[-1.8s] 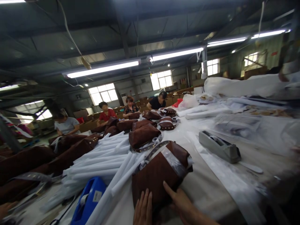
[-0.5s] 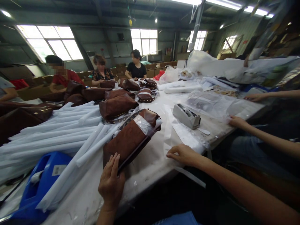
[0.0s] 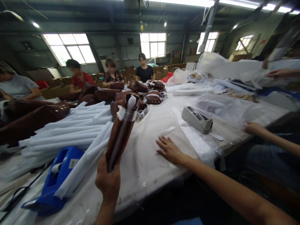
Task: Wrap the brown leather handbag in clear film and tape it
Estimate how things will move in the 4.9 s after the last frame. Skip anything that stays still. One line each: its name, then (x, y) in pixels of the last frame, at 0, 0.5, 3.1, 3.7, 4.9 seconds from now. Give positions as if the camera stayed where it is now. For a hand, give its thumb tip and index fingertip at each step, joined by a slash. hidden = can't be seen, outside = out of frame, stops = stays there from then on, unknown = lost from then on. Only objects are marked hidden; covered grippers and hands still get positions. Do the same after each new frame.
brown leather handbag: (122, 133) (135, 123) (164, 148) (164, 148) (171, 144)
clear film strip: (165, 133) (153, 131) (146, 131) (146, 133) (156, 151)
left hand: (118, 158)/(106, 150) (124, 150)/(115, 142) (157, 167)/(162, 160) (155, 167)/(162, 160) (155, 171)/(161, 160)
right hand: (157, 151)/(156, 142) (151, 135)/(149, 135) (145, 133)/(146, 131) (147, 134)/(151, 130) (163, 163)/(157, 163)

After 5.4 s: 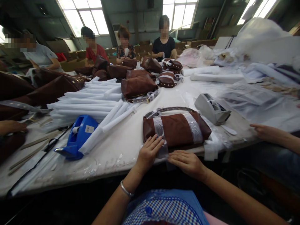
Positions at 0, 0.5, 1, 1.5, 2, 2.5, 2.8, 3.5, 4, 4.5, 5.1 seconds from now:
right hand: (175, 161)/(168, 160) (167, 150)/(163, 147) (168, 151)/(166, 147) (167, 146)/(164, 142) (180, 161)/(171, 157) (171, 165)/(165, 163) (174, 163)/(166, 162) (162, 138)/(162, 138) (171, 126)/(169, 123) (219, 105)/(218, 110) (235, 113)/(233, 115)

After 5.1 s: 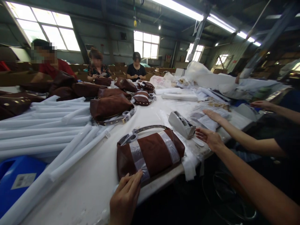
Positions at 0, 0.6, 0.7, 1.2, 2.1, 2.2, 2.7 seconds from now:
piece of clear tape: (195, 130) (195, 145) (189, 156) (138, 164) (138, 159) stops
left hand: (137, 181)/(142, 172) (137, 182)/(142, 172) (138, 182)/(143, 172) (138, 182)/(141, 172) (137, 182)/(141, 173) (138, 186)/(142, 177) (142, 176)/(146, 164)
right hand: (199, 128)/(198, 130) (202, 149)/(197, 147) (197, 159)/(190, 157) (141, 168)/(143, 168) (135, 154)/(132, 141) (135, 153)/(132, 140) (135, 150)/(133, 137)

